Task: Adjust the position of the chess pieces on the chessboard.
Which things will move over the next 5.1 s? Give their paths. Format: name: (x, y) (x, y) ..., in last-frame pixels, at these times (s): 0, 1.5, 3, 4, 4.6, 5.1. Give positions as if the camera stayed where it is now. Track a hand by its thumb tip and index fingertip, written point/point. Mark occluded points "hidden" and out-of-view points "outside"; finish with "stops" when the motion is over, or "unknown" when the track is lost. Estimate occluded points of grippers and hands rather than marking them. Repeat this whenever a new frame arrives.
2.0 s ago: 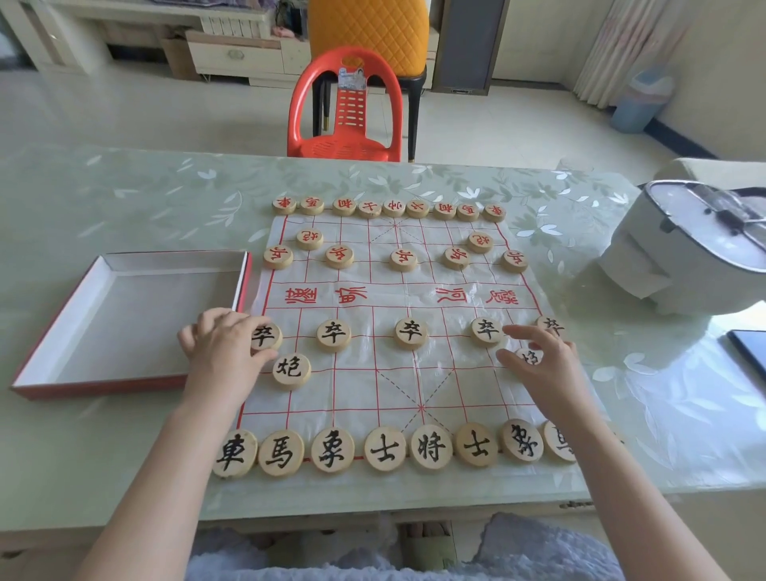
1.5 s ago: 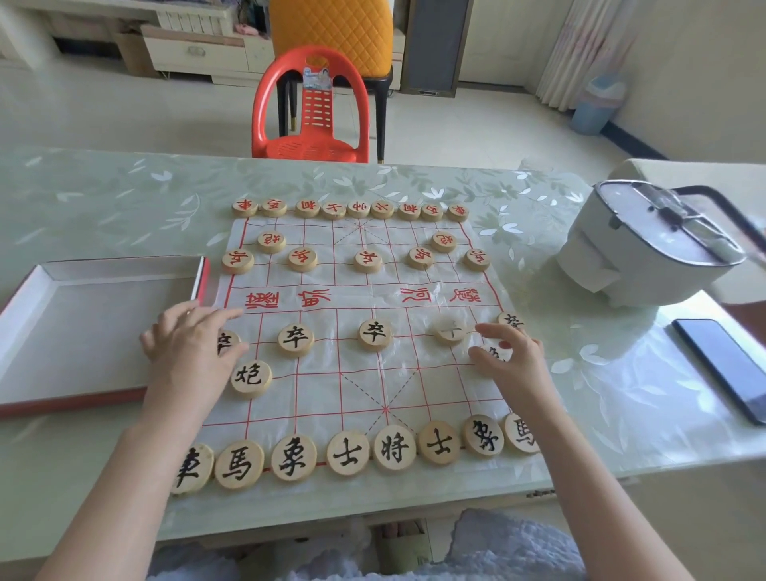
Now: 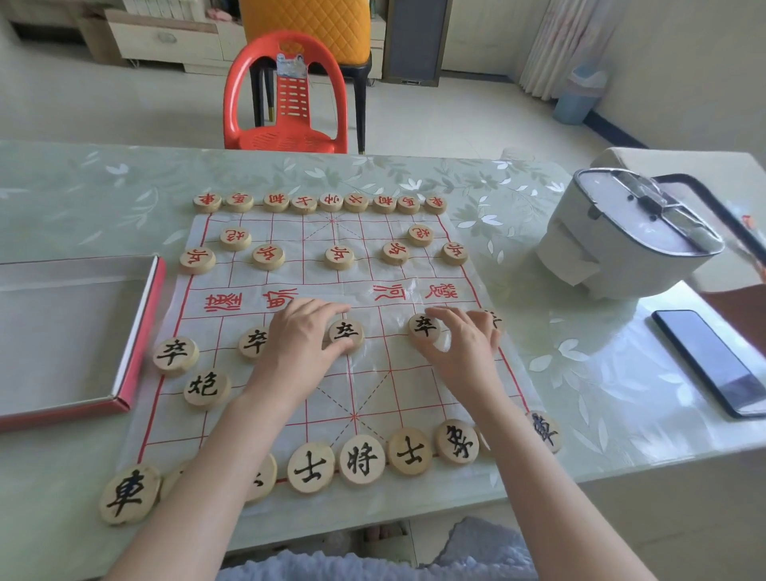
left hand: (353, 333)/(348, 299) (349, 314)/(351, 286) (304, 293)/(306, 273) (249, 287)/(250, 266) (212, 299)/(209, 281) (210, 294)/(207, 282)
right hand: (416, 330)/(426, 303) (449, 288)/(465, 271) (323, 258)/(342, 239) (254, 263)/(267, 239) (182, 264)/(194, 240) (189, 265)/(195, 239)

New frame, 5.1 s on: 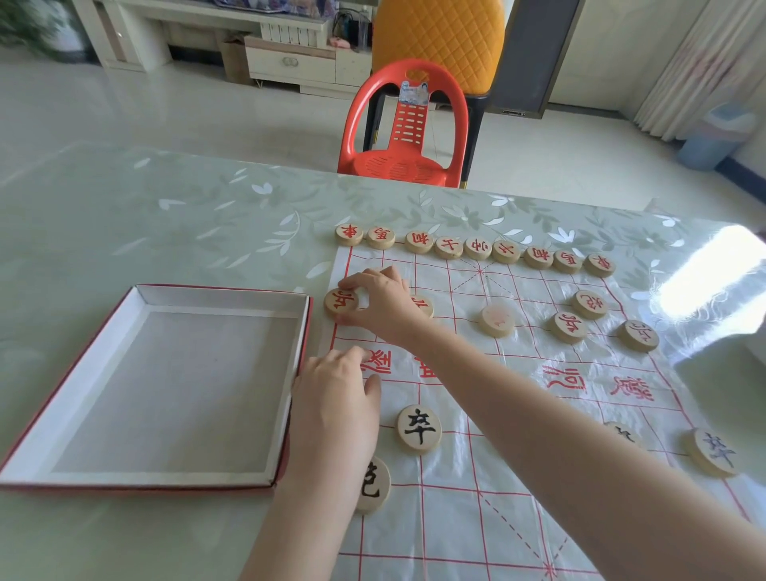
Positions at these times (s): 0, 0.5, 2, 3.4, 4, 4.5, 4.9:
left hand: (373, 358)/(364, 338) (381, 354)/(380, 329) (398, 271)/(394, 242) (492, 256)/(494, 225) (528, 253)/(505, 230) (510, 257)/(519, 227) (527, 258)/(506, 236)
right hand: (335, 308)/(341, 278) (496, 382)/(491, 355) (554, 378)/(551, 355) (614, 363)/(569, 334) (624, 362)/(580, 331) (612, 354)/(598, 328) (634, 356)/(598, 329)

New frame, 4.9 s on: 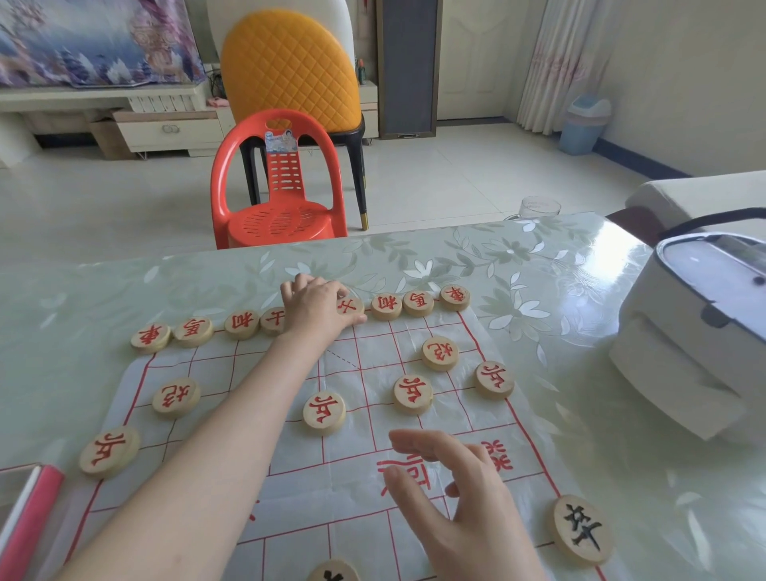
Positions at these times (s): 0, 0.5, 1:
left hand: (370, 312)/(348, 289) (354, 315)/(351, 273) (362, 312)/(357, 280)
right hand: (392, 491)/(377, 436) (379, 464)/(381, 436) (382, 459)/(383, 432)

